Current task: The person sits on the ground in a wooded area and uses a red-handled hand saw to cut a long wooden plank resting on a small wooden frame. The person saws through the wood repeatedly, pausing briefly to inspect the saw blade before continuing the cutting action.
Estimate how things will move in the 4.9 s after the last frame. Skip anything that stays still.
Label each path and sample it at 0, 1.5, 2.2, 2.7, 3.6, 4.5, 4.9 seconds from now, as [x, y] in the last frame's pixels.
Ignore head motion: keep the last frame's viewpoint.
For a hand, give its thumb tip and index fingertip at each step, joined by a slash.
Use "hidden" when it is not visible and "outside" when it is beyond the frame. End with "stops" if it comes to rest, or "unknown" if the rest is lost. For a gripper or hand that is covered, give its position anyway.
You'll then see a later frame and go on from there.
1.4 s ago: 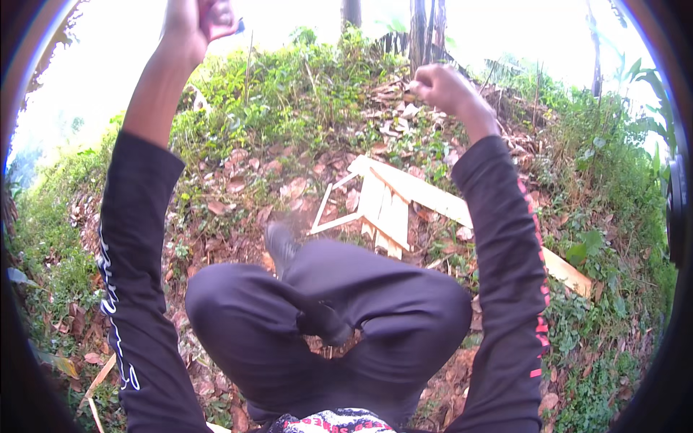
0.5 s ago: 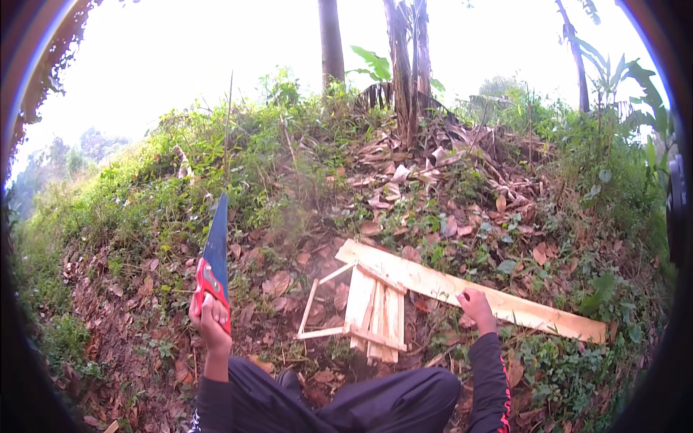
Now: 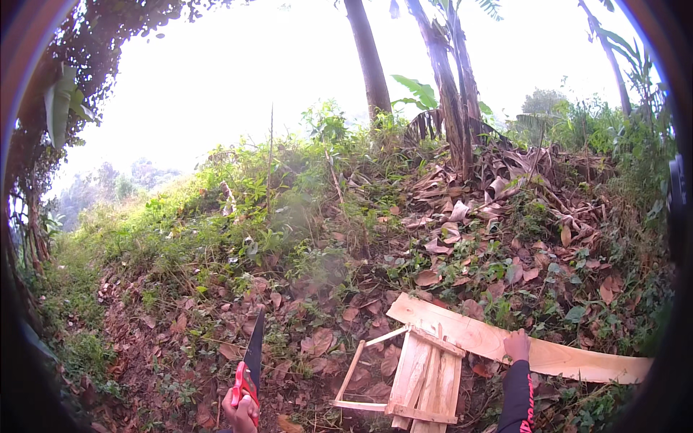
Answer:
red-handled hand saw: [250, 366] [232, 375] [227, 380] [239, 381] [220, 368] [229, 399] [250, 401]
long wooden plank: [507, 347] [442, 368] [462, 374] [476, 386] [454, 380] [412, 384] [418, 378]
left hand: [246, 394]/[246, 387] [247, 411]/[246, 413] [233, 406]/[232, 404] [239, 404]/[237, 393] [222, 400]/[220, 392] outside outside
right hand: [506, 340]/[512, 337] [464, 354]/[474, 355] [531, 368]/[535, 369] [528, 364]/[533, 373] [503, 347]/[509, 358] [415, 357]/[426, 357] [420, 349]/[428, 360]

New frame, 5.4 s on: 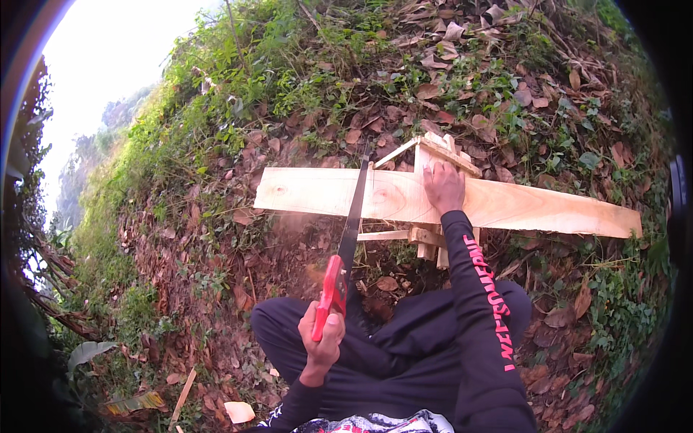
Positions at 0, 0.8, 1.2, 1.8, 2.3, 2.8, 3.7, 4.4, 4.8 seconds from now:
red-handled hand saw: [346, 247] [363, 208] [368, 195] [370, 210] [366, 202] [371, 200] [367, 222] [368, 228] [370, 195]
left hand: [332, 314]/[335, 317] [356, 254]/[358, 263] [372, 230]/[369, 243] [364, 256]/[364, 261] [359, 248]/[359, 257] [360, 253]/[369, 249] [354, 285]/[361, 283] [345, 298]/[352, 300] [347, 252]/[354, 255]

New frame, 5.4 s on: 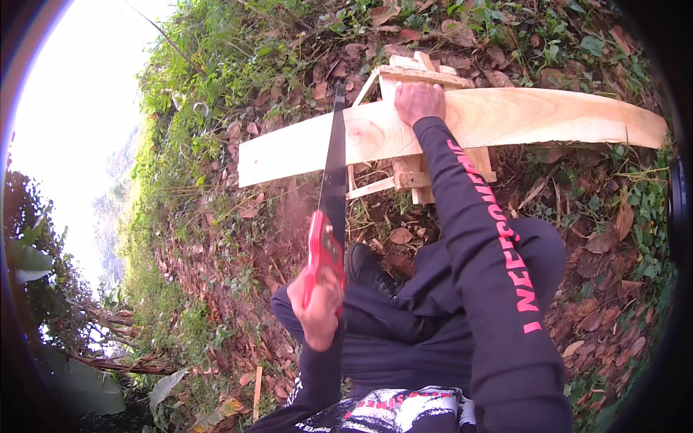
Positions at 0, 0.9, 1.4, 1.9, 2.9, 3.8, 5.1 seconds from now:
red-handled hand saw: [331, 200] [326, 117] [326, 137] [328, 138] [336, 134] [345, 186] [284, 244]
long wooden plank: [435, 120] [429, 121] [433, 122] [433, 121] [440, 117] [458, 110] [425, 141]
left hand: [326, 283]/[332, 282] [331, 164]/[335, 173] [332, 190]/[339, 197] [345, 176]/[347, 183] [350, 172]/[353, 177] [357, 255]/[367, 254] [297, 343]/[300, 334]
right hand: [400, 86]/[408, 101] [392, 86]/[406, 99] [392, 81]/[405, 96] [400, 84]/[415, 100] [400, 82]/[416, 98] [403, 75]/[418, 90] [424, 158]/[434, 150]

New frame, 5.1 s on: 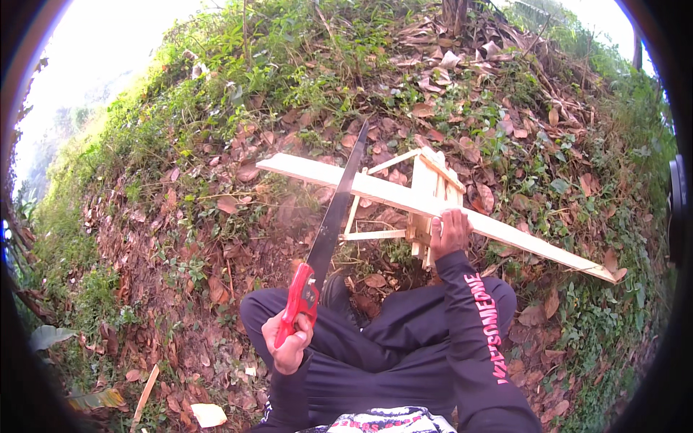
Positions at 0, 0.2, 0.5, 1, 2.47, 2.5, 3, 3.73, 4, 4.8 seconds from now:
red-handled hand saw: [328, 236] [338, 241] [344, 242] [367, 234] [374, 234] [374, 229] [372, 231] [372, 235] [373, 233] [377, 224]
left hand: [299, 336]/[304, 326] [312, 329]/[317, 321] [330, 325]/[333, 319] [352, 310]/[356, 305] [360, 299]/[364, 298] [363, 286]/[366, 287] [359, 301]/[362, 298] [364, 296]/[366, 294] [363, 293]/[366, 292] [370, 275]/[372, 275]
right hand: [435, 219]/[441, 217] [431, 222]/[435, 219] [441, 188]/[447, 188] [428, 182]/[433, 192] [421, 180]/[427, 192] [420, 180]/[426, 193] [420, 180]/[424, 192] [422, 179]/[425, 191] stops

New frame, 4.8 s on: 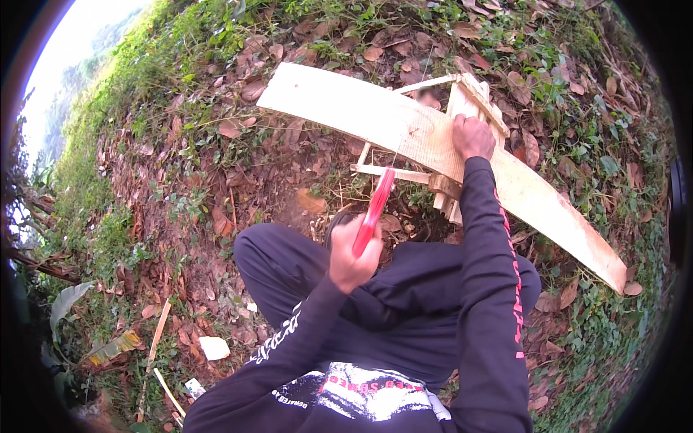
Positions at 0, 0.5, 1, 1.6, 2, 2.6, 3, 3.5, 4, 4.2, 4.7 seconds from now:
red-handled hand saw: [392, 168] [401, 154] [401, 153] [391, 176] [391, 171] [389, 177] [382, 166] [390, 151] [395, 144] [398, 145] [398, 140]
left hand: [375, 234]/[378, 233] [385, 226]/[390, 223] [395, 236]/[391, 232] [383, 261]/[382, 250] [386, 254]/[383, 244] [367, 261]/[372, 254] [356, 249]/[365, 247] [363, 237]/[370, 236] [366, 232]/[375, 229] [371, 229]/[378, 228] [371, 224]/[380, 224]

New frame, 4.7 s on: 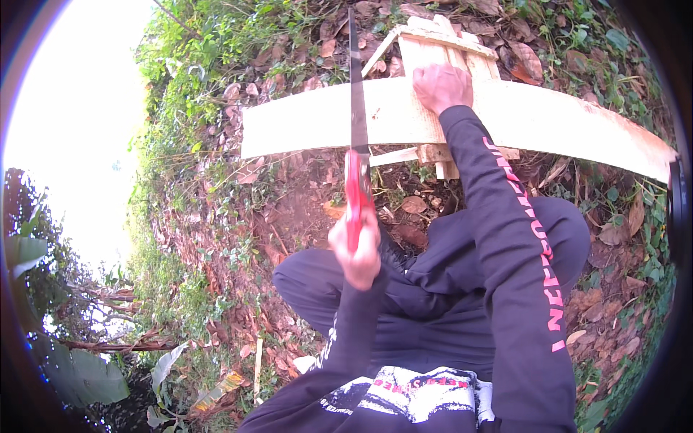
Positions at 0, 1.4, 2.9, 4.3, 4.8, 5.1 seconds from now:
red-handled hand saw: [358, 132] [359, 163] [355, 130] [359, 190] [252, 198] [261, 202]
long wooden plank: [455, 110] [454, 112] [454, 111] [459, 98] [446, 99] [386, 130]
left hand: [366, 226]/[376, 222] [366, 258]/[373, 253] [364, 226]/[372, 225] [371, 273]/[374, 268] [296, 247]/[296, 243] [302, 251]/[301, 248]
right hand: [421, 70]/[429, 81] [421, 70]/[428, 83] [420, 69]/[428, 82] [431, 63]/[441, 68] [443, 120]/[442, 87] [370, 127]/[375, 76]

